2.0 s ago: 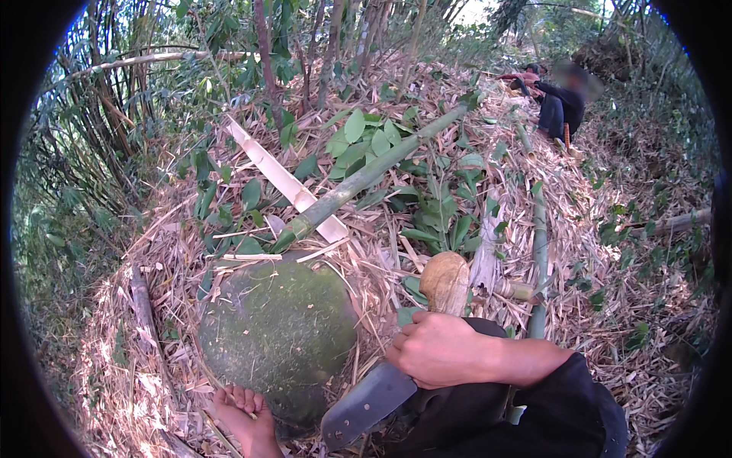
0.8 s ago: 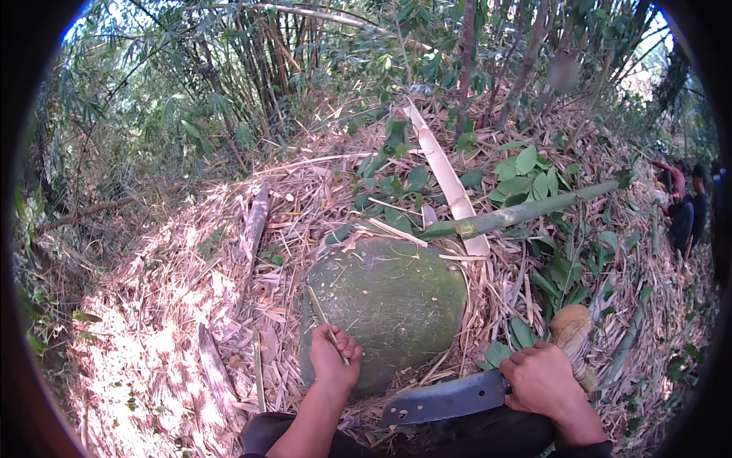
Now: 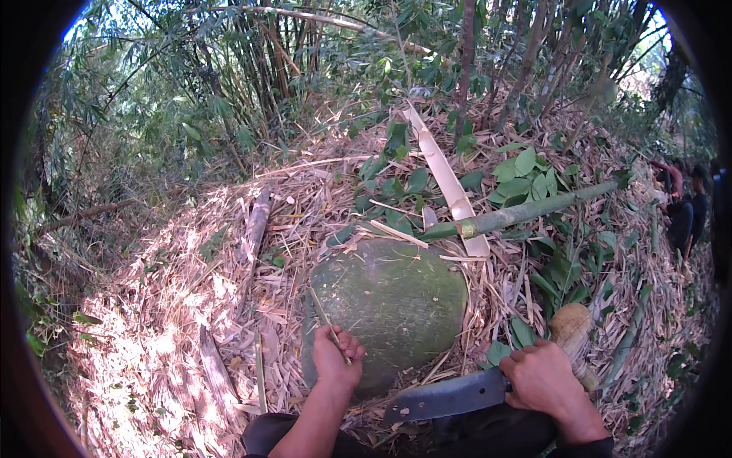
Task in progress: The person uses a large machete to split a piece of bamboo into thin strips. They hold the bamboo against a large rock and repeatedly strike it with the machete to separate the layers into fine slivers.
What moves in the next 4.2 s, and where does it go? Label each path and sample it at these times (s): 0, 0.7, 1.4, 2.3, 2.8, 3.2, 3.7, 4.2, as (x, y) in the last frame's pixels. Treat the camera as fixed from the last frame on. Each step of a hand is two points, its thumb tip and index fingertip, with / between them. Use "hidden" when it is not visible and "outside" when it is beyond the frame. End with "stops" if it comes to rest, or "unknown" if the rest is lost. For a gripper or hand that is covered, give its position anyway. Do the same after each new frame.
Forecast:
left hand: (330, 324)/(337, 329) (325, 324)/(330, 329) (325, 323)/(329, 328) (326, 323)/(330, 327) (329, 324)/(324, 338) stops
right hand: (509, 395)/(517, 373) (504, 387)/(511, 376) stops

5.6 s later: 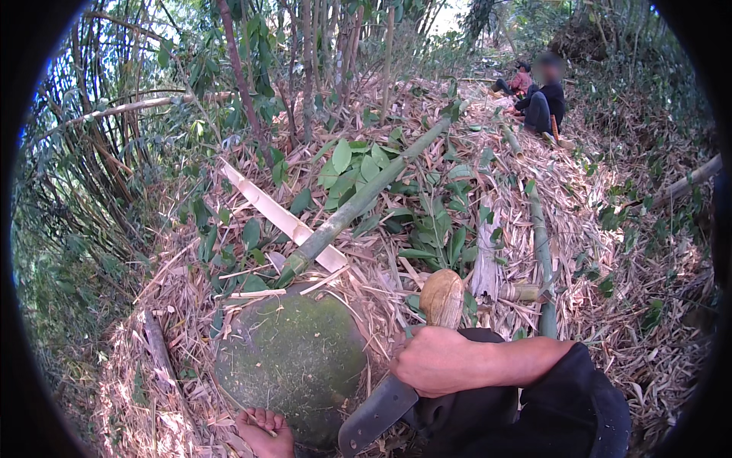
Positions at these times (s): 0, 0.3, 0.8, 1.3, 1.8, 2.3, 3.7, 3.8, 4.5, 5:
machete with wooden handle: (398, 392) (397, 387) (398, 384) (279, 68) (348, 323) (352, 357) (353, 366) stops
right hand: (420, 378)/(418, 363) (421, 380)/(419, 367) (420, 367)/(419, 352) (314, 35)/(273, 113) (368, 278)/(371, 356) (355, 327)/(358, 381) (356, 335)/(362, 390) (356, 333)/(362, 389) (359, 342)/(368, 398) (359, 343)/(369, 400)

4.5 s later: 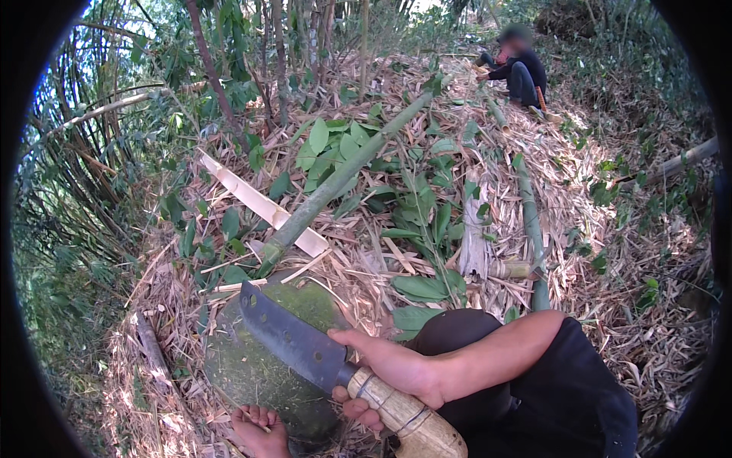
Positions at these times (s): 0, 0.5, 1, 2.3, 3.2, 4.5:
machete with wooden handle: (329, 365) (329, 366) (330, 371) (301, 357) (435, 173) hidden
thin bamboo sliver: (236, 405) (236, 405) (239, 408) (286, 450) outside hidden
left hand: (241, 408)/(243, 409) (241, 407)/(244, 410) (233, 414)/(243, 406) (286, 451)/(291, 448) unknown
right hand: (335, 336)/(348, 397) (336, 337)/(349, 399) (335, 343)/(349, 400) (308, 325)/(316, 372) (499, 248)/(528, 255) unknown

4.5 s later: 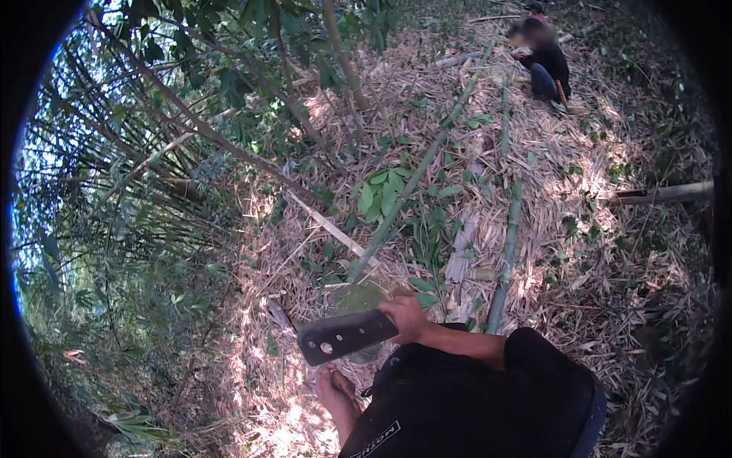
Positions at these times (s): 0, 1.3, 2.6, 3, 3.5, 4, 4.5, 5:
machete with wooden handle: (375, 325) (413, 298) (330, 275) (242, 257) (200, 303) (224, 279) (241, 277) (249, 281)
thin bamboo sliver: hidden (396, 425) (236, 318) (179, 287) (184, 279) (203, 307) (218, 304) (199, 303)
left hand: (322, 371)/(332, 368) (433, 433)/(426, 435) (243, 329)/(250, 325) (186, 303)/(194, 296) (199, 318)/(194, 304) (203, 333)/(209, 319) (215, 325)/(223, 314) (205, 319)/(207, 318)
right hand: (388, 335)/(385, 315) (426, 301)/(428, 290) (347, 286)/(354, 275) (251, 264)/(248, 250) (198, 294)/(203, 279) (234, 284)/(238, 270) (250, 289)/(256, 274) (258, 293)/(270, 282)

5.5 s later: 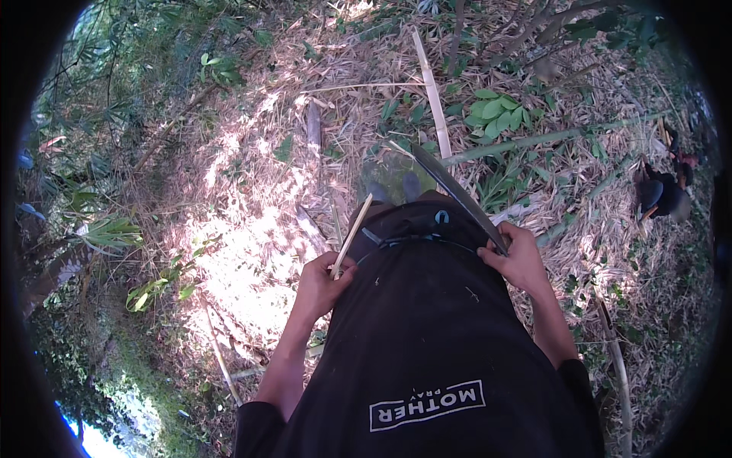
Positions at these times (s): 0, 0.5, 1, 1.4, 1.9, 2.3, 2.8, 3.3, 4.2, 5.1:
machete with wooden handle: (477, 213) (476, 222) (464, 226) (455, 223) (449, 217) (420, 180) (425, 187) (420, 186) (444, 171) (420, 181)
thin bamboo sliver: (351, 235) (357, 236) (343, 228) (335, 222) (330, 210) (363, 177) (423, 120) (431, 124) (447, 134) (420, 138)
left hand: (352, 268)/(349, 267) (352, 271)/(353, 269) (352, 258)/(346, 256) (340, 256)/(337, 258) (330, 236)/(334, 241) (363, 192)/(367, 219) (396, 188)/(395, 183) (405, 180)/(416, 177) (415, 196)/(419, 203) (392, 203)/(397, 187)
right hand: (482, 253)/(495, 244) (488, 254)/(498, 237) (490, 247)/(490, 236) (484, 247)/(485, 239) (471, 245)/(476, 238) (438, 198)/(455, 176) (443, 199)/(461, 181) (437, 204)/(455, 181) (451, 199)/(470, 188) (441, 184)/(463, 178)

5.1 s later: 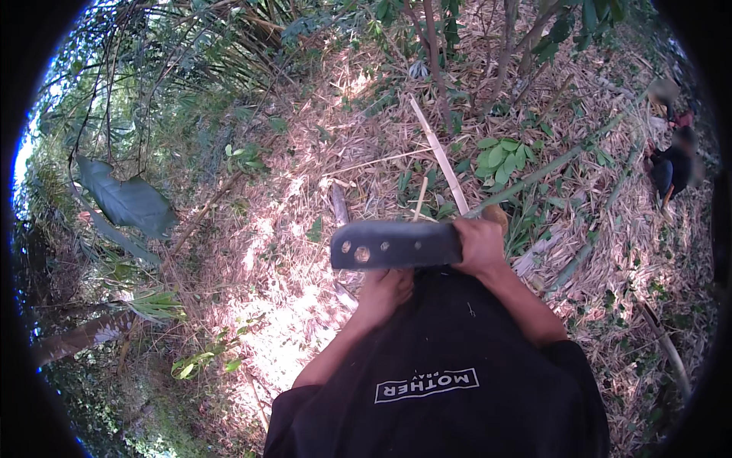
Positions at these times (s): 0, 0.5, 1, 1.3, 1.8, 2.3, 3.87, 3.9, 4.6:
machete with wooden handle: (426, 244) (410, 254) (407, 256) (421, 234) (424, 214) (423, 239) (457, 204) (457, 206) (446, 229)
thin bamboo sliver: (419, 210) (393, 218) (387, 225) (391, 241) (396, 243) (405, 219) (401, 224) (405, 220) (399, 255)
left hand: (404, 266)/(409, 253) (385, 265)/(391, 255) (382, 273)/(386, 285) (387, 277)/(396, 266) (395, 274)/(405, 266) (402, 273)/(399, 251) (400, 260)/(403, 239) (402, 258)/(406, 238) (395, 244)/(407, 230)
right hand: (443, 243)/(460, 233) (427, 257)/(437, 241) (421, 254)/(434, 237) (439, 248)/(448, 229) (438, 241)/(448, 224) (438, 236)/(448, 224) (462, 226)/(472, 219) (462, 229)/(472, 222) (458, 246)/(467, 234)

